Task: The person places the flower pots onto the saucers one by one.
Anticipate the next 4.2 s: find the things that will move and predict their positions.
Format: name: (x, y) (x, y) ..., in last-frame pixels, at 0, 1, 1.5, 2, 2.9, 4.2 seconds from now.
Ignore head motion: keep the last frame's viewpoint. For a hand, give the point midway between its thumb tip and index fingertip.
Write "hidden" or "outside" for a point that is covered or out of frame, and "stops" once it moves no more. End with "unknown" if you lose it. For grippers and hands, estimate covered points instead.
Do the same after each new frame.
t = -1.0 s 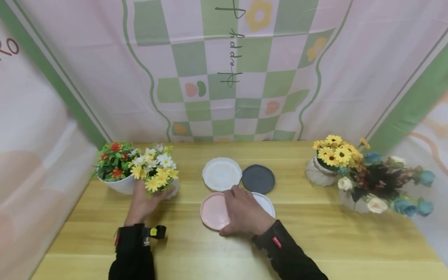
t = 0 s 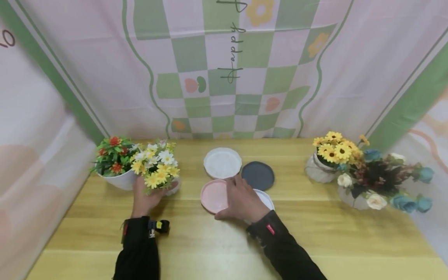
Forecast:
pot of yellow and white daisies: (158, 169) (180, 169) (203, 173) (217, 180) (217, 181) (195, 182)
left hand: (175, 169) (192, 173) (212, 181) (229, 187) (228, 186) (206, 192)
right hand: (230, 198) (230, 199) (230, 198) (229, 199) (227, 198) (204, 201)

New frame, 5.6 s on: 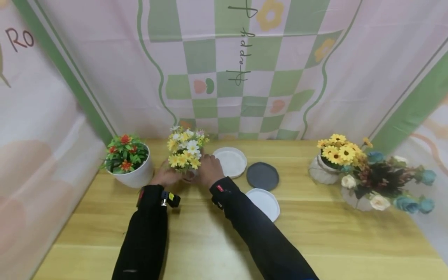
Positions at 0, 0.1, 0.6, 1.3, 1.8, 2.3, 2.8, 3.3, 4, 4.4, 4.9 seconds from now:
pot of yellow and white daisies: (188, 153) (188, 151) (189, 144) (195, 145) stops
white pot with red flowers: (130, 161) (130, 161) (130, 161) (130, 161) (131, 160) (130, 160) (130, 161) (139, 166) (144, 165) (143, 163) (154, 164)
pink saucer: (190, 176) (191, 172) (192, 165) stops
white scalloped saucer: (229, 163) (229, 163) (229, 163) (229, 162) (229, 169) (231, 186) (235, 201) stops
left hand: (197, 161) (197, 158) (199, 155) (183, 160) (155, 169) (154, 167) (152, 169) (160, 174) (162, 177) (160, 178) (169, 186)
right hand: (204, 164) (204, 162) (206, 157) (238, 161) (238, 170) (242, 189) (247, 203) stops

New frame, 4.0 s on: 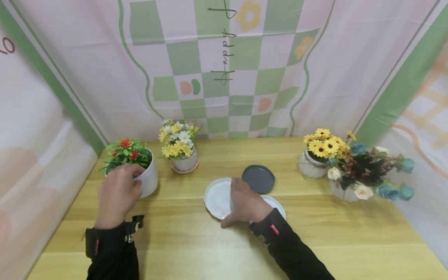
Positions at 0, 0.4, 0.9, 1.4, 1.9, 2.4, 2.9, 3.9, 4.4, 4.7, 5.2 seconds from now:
white pot with red flowers: (132, 167) (130, 165) (140, 164) (181, 169) (216, 179) (225, 185) (227, 185) (226, 184) (225, 183) (223, 177) (219, 165)
white scalloped saucer: (224, 198) (225, 199) (224, 199) (224, 198) (225, 205) (227, 211) (228, 211) (227, 211) (227, 211) (225, 205) (222, 191)
left hand: (150, 177) (148, 179) (155, 185) (190, 192) (218, 202) (228, 205) (229, 201) (225, 197) (224, 196) (223, 190) (222, 177)
right hand: (237, 200) (237, 200) (237, 201) (237, 201) (237, 201) (246, 189) (247, 187) (247, 197) (248, 197) (246, 192) (241, 178)

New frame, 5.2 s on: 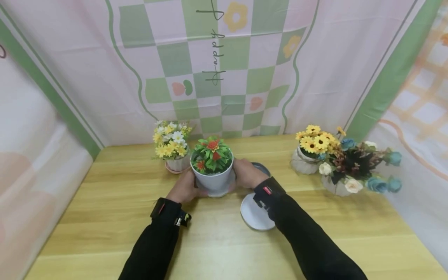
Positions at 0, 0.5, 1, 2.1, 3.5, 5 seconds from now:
white pot with red flowers: (212, 164) (209, 153) (207, 145) stops
pot of small sunflowers: (313, 149) (313, 149) (313, 149) (313, 149) (311, 147) (290, 149)
white scalloped saucer: (216, 189) (214, 173) (212, 165) stops
smooth pale grey-white saucer: (259, 212) (259, 212) (259, 212) (262, 213) (211, 201) hidden
left hand: (216, 176) (209, 167) (209, 166) (274, 207) (218, 200) unknown
right hand: (234, 176) (234, 167) (231, 161) (313, 159) (311, 149) (290, 150)

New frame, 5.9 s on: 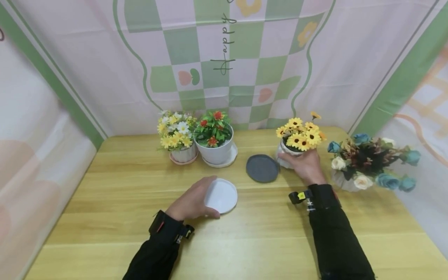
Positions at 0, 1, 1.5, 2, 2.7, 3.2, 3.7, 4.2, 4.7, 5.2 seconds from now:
pot of small sunflowers: (298, 142) (260, 151) (235, 165) (222, 178) (219, 181) (219, 182) (222, 182) (212, 182) (190, 182) (177, 177)
left hand: (227, 195) (227, 195) (226, 195) (227, 194) (226, 195) (227, 192) (230, 190) (222, 190) (202, 192) (191, 188)
right hand: (297, 143) (260, 154) (236, 173) (226, 184) (221, 187) (221, 192) (224, 197) (216, 196) (197, 199) (190, 197)

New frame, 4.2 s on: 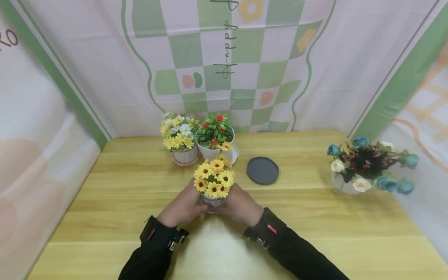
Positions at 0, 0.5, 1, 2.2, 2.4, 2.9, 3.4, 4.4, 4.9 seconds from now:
pot of small sunflowers: (214, 183) (192, 182) (179, 178) (176, 165) stops
dark grey saucer: (262, 170) (262, 170) (262, 170) (262, 170) (262, 170) (262, 170) (262, 170) (247, 178) (224, 192)
left hand: (222, 191) (204, 192) (192, 188) (188, 176) (190, 180) (207, 211) (261, 172) (252, 176) (231, 191)
right hand: (217, 196) (198, 199) (192, 197) (188, 174) (199, 177) (289, 187) (357, 180) (356, 166) (349, 166)

